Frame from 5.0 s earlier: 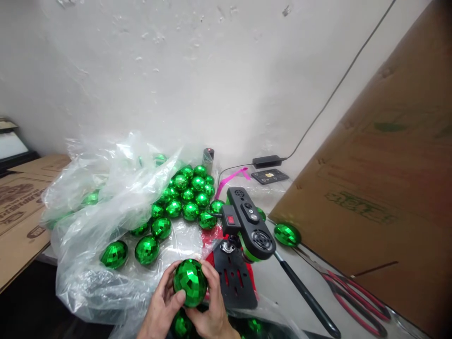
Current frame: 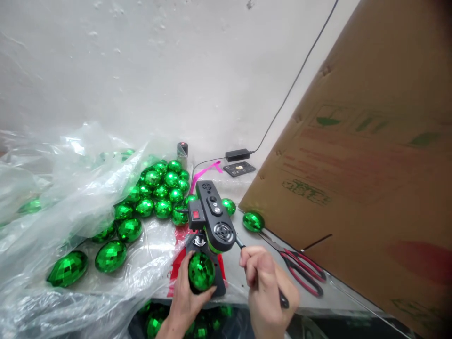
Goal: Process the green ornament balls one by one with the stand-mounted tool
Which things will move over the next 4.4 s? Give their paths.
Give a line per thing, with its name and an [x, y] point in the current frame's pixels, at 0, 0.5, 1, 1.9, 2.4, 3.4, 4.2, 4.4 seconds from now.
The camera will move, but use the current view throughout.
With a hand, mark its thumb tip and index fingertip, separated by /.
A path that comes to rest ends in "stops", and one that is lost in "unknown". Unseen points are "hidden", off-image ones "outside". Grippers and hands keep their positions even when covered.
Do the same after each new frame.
green faceted ornament ball: [110, 256] [110, 256] [118, 251] [203, 267] [205, 263] [208, 267] stops
drill press lever with black grip: [261, 272] [255, 269] [250, 266] [261, 274] [260, 273] [252, 276] [253, 280] [252, 280]
left hand: [206, 286]/[189, 255] [150, 298]/[155, 285] [125, 242]/[119, 240] [206, 278]/[193, 250] [210, 275]/[200, 248] [212, 278]/[201, 249] stops

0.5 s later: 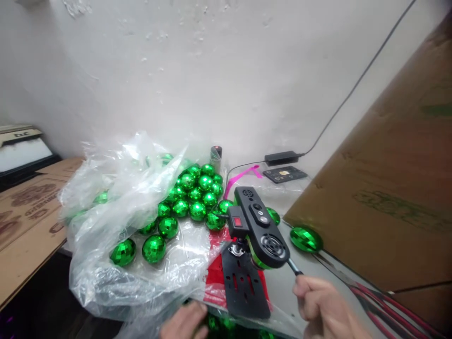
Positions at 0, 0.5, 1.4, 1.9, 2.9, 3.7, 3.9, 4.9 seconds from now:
green faceted ornament ball: [154, 249] [158, 245] [240, 280] [243, 276] [245, 282] [246, 281] stops
drill press lever with black grip: [321, 300] [312, 295] [331, 309] [330, 308] [315, 308] [315, 314] [315, 313] [304, 309]
left hand: [186, 297]/[190, 285] [164, 238]/[159, 235] [244, 294]/[227, 259] [248, 291]/[235, 259] [250, 296]/[236, 260] [250, 295]/[236, 258] [251, 295]/[236, 258] [254, 297]/[237, 256]

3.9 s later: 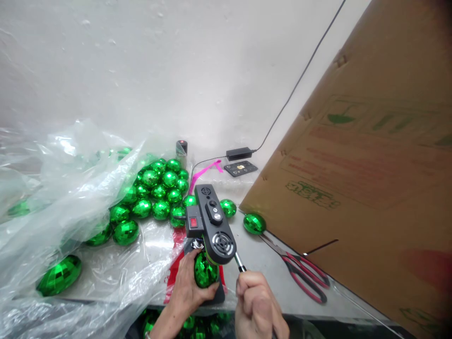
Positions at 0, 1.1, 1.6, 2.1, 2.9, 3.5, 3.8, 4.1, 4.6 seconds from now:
green faceted ornament ball: [126, 233] [126, 233] [126, 233] [133, 225] [198, 268] [205, 270] stops
right hand: [260, 289]/[242, 316] [245, 285]/[236, 316] unknown

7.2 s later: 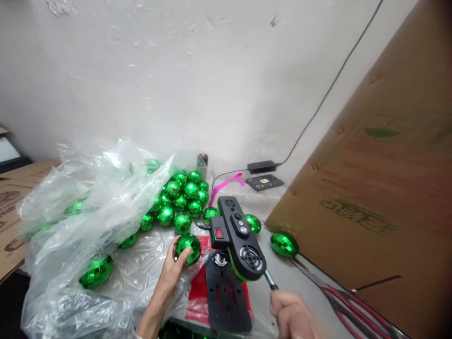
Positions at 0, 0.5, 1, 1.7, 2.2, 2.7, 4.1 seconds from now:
green faceted ornament ball: [188, 250] [212, 283] [229, 286] [224, 280] [233, 282] [235, 290] [231, 289]
drill press lever with black grip: hidden [302, 314] [301, 317] [303, 316] [302, 318] [301, 319] [287, 325]
left hand: [187, 242]/[184, 236] [203, 279]/[197, 271] [225, 298]/[207, 270] [209, 278]/[199, 267] [222, 291]/[207, 268] [228, 301]/[215, 269] [226, 304]/[215, 271]

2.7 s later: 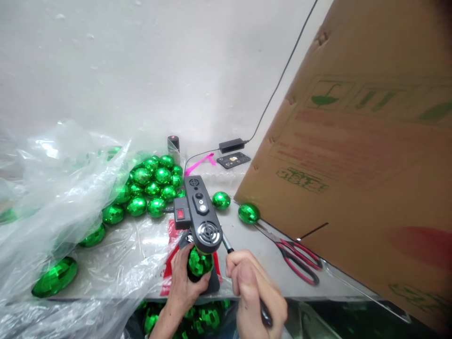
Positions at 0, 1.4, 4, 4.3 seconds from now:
green faceted ornament ball: [157, 207] [157, 207] [157, 218] [176, 262]
left hand: [202, 270]/[190, 247] [202, 273]/[191, 248] [162, 217]/[149, 209] [177, 263]/[168, 242]
right hand: [242, 261]/[227, 295] [241, 278]/[227, 304] unknown

